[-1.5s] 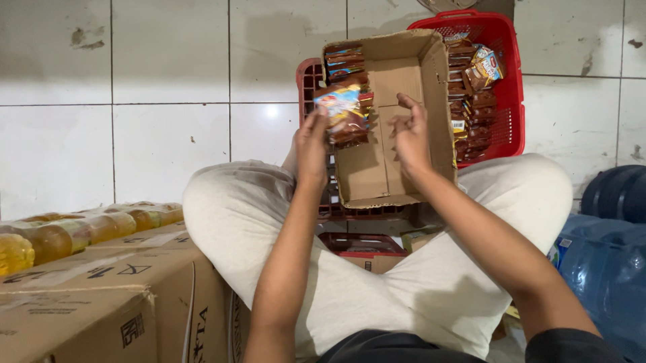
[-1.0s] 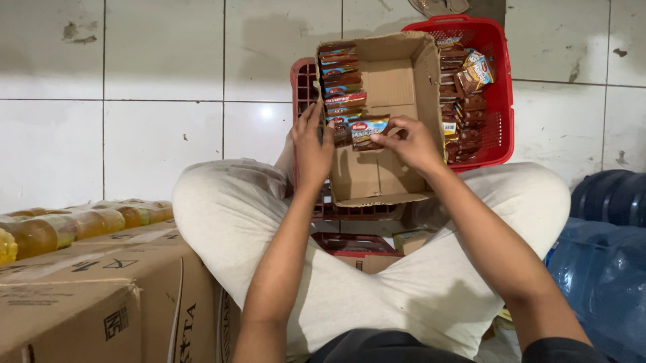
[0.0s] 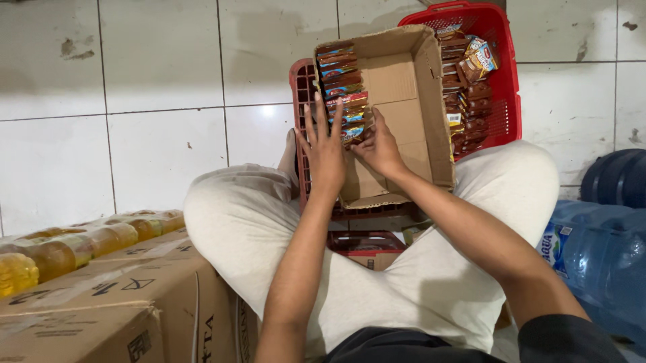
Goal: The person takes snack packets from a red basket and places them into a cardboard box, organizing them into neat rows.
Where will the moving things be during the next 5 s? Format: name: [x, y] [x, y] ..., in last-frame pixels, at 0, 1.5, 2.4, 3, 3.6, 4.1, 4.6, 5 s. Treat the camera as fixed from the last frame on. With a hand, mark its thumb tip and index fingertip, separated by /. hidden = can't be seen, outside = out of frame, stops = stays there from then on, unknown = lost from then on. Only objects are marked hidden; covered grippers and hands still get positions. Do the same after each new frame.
bunch of Malkist snack packets: hidden hidden hidden hidden [493, 73] [493, 73] [481, 57] [527, 58]
left hand: [338, 146]/[339, 99] [339, 143]/[335, 99] [336, 141]/[334, 102] [335, 138]/[338, 102] [445, 100]/[475, 69] [441, 110]/[436, 86] [445, 110]/[439, 91] [450, 108]/[445, 86]
right hand: [353, 148]/[376, 107] [379, 49]/[360, 49] [383, 83]/[358, 81] [397, 100]/[381, 92] [463, 115]/[477, 90] [423, 100]/[439, 79] [437, 109]/[450, 87] [474, 104]/[482, 90]

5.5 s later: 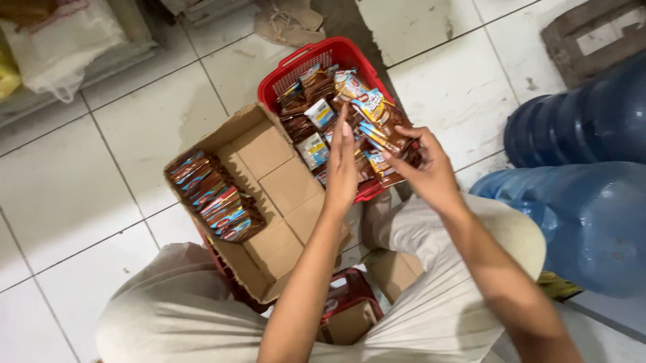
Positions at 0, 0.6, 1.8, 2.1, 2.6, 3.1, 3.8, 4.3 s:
bunch of Malkist snack packets: [382, 127] [298, 135] [122, 353] [84, 327] [96, 298] [97, 294] [101, 296] [68, 330]
brown and blue Malkist snack packet: hidden hidden [228, 216] [257, 194] [245, 215] [243, 211] [253, 207] [247, 213]
left hand: [349, 128]/[345, 104] [323, 138]/[340, 132] [221, 244]/[213, 222] [172, 233]/[174, 222] [177, 220]/[188, 208] [178, 219]/[186, 209] [170, 220]/[176, 206] [159, 231]/[165, 215]
right hand: [384, 155]/[396, 130] [338, 164]/[353, 131] [241, 208]/[244, 190] [264, 198]/[264, 181] [252, 219]/[251, 193] [248, 220]/[247, 189] [260, 216]/[261, 175] [275, 207]/[265, 166]

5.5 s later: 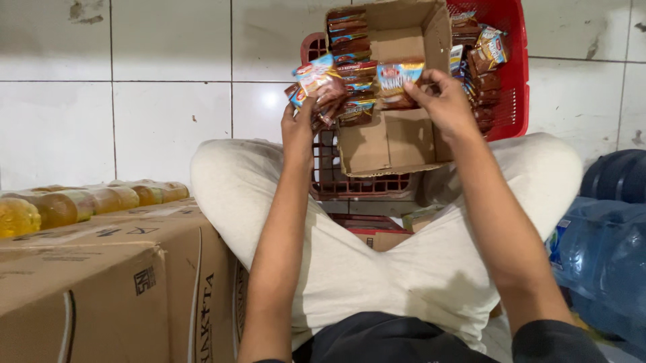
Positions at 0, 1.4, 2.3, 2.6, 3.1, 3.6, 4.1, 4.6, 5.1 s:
bunch of Malkist snack packets: [319, 89] [355, 101] [332, 92] [332, 88] [398, 98] [421, 112] [393, 90] [330, 82] [317, 78]
brown and blue Malkist snack packet: hidden [376, 89] [362, 121] [362, 123] [363, 123] [363, 123] [363, 123] [363, 123] hidden
brown and blue Malkist snack packet: hidden hidden hidden hidden hidden [451, 111] [466, 109] [389, 134] [361, 130]
left hand: [312, 95]/[310, 92] [356, 100]/[345, 84] [317, 87]/[324, 93] [320, 83]/[325, 84] [392, 96]/[390, 87] [424, 111]/[422, 105] [380, 87]/[384, 85] [315, 81]/[322, 76] [302, 81]/[311, 76]
right hand: [406, 86]/[408, 85] [375, 94]/[378, 80] [359, 127]/[378, 114] [370, 131]/[383, 114] [413, 103]/[410, 93] [452, 111]/[451, 102] [471, 115]/[472, 107] [393, 141]/[399, 128] [362, 133]/[379, 115]

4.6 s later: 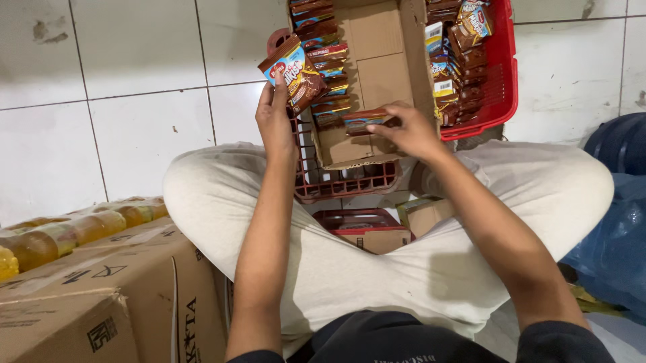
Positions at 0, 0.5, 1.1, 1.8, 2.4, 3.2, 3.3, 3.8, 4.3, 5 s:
bunch of Malkist snack packets: [293, 75] [278, 72] [272, 59] [353, 115] [334, 126] stops
brown and blue Malkist snack packet: [367, 121] [340, 119] [344, 120] [329, 120] hidden hidden hidden hidden hidden hidden
left hand: [277, 76]/[286, 69] [265, 77]/[276, 70] [264, 66]/[270, 58] [309, 121]/[300, 97] [326, 134]/[300, 101] [322, 136]/[307, 101] [325, 133]/[303, 91] [319, 124]/[325, 70] [330, 125]/[322, 66] [324, 123]/[323, 69]
right hand: [371, 128]/[376, 114] [340, 122]/[356, 102] [363, 127]/[366, 101] [368, 120]/[373, 112] [337, 130]/[350, 109] [338, 128]/[349, 98] [337, 129]/[350, 97] [363, 101]/[358, 85] [356, 42]/[352, 37] [344, 9]/[345, 1]

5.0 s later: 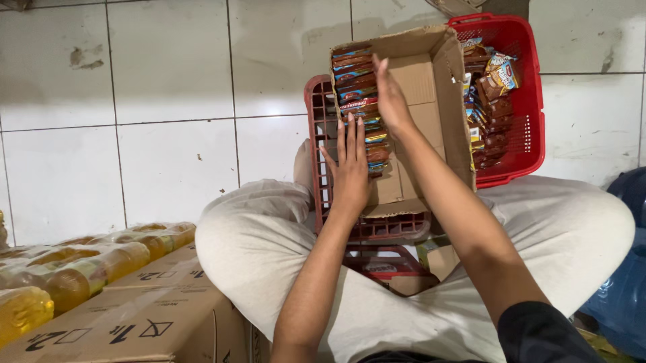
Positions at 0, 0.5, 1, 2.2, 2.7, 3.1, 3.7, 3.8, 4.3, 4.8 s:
bunch of Malkist snack packets: hidden hidden [495, 156] [519, 139] [551, 209] [458, 196] [472, 180] [476, 180] [507, 173] [527, 183]
left hand: [354, 168]/[358, 118] [353, 168]/[366, 128] [458, 168]/[492, 141] [463, 146]/[474, 121] [454, 169]/[463, 158] [416, 181]/[407, 163] [420, 164]/[408, 150] [418, 150]/[409, 154] [416, 142]/[407, 146] [442, 161]/[436, 147]
right hand: [383, 64]/[380, 51] [488, 90]/[462, 82] [497, 149]/[520, 124] [481, 141]/[502, 119] [512, 156]/[507, 131] [449, 150]/[446, 142] [463, 155]/[448, 148] [464, 157]/[451, 150] [501, 148]/[500, 138] [485, 146]/[496, 125]

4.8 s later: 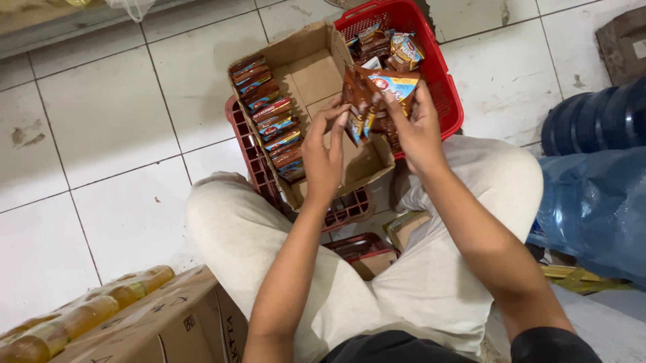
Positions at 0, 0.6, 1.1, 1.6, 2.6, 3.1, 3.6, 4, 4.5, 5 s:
bunch of Malkist snack packets: [378, 101] [357, 114] [351, 104] [325, 107] [284, 121] [238, 118] [227, 111] [240, 117] [260, 133] [210, 126]
brown and blue Malkist snack packet: hidden hidden [398, 83] [370, 105] [354, 106] [306, 152] [299, 149] [287, 152] stops
brown and blue Malkist snack packet: hidden hidden hidden hidden hidden hidden hidden hidden [305, 107] [324, 142]
left hand: [350, 118]/[343, 107] [349, 128]/[335, 104] [336, 126]/[325, 109] [318, 109]/[308, 103] [296, 128]/[292, 117] [244, 123]/[248, 116] [238, 116]/[240, 109] [262, 121]/[257, 112] [284, 121]/[281, 111] [211, 121]/[216, 117]
right hand: [387, 96]/[393, 76] [383, 98]/[383, 82] [408, 69]/[408, 56] [385, 90]/[374, 84] [364, 100]/[362, 87] [313, 152]/[327, 138] [310, 150]/[316, 124] [323, 105]/[321, 96] [315, 110]/[317, 100] [330, 146]/[332, 133]

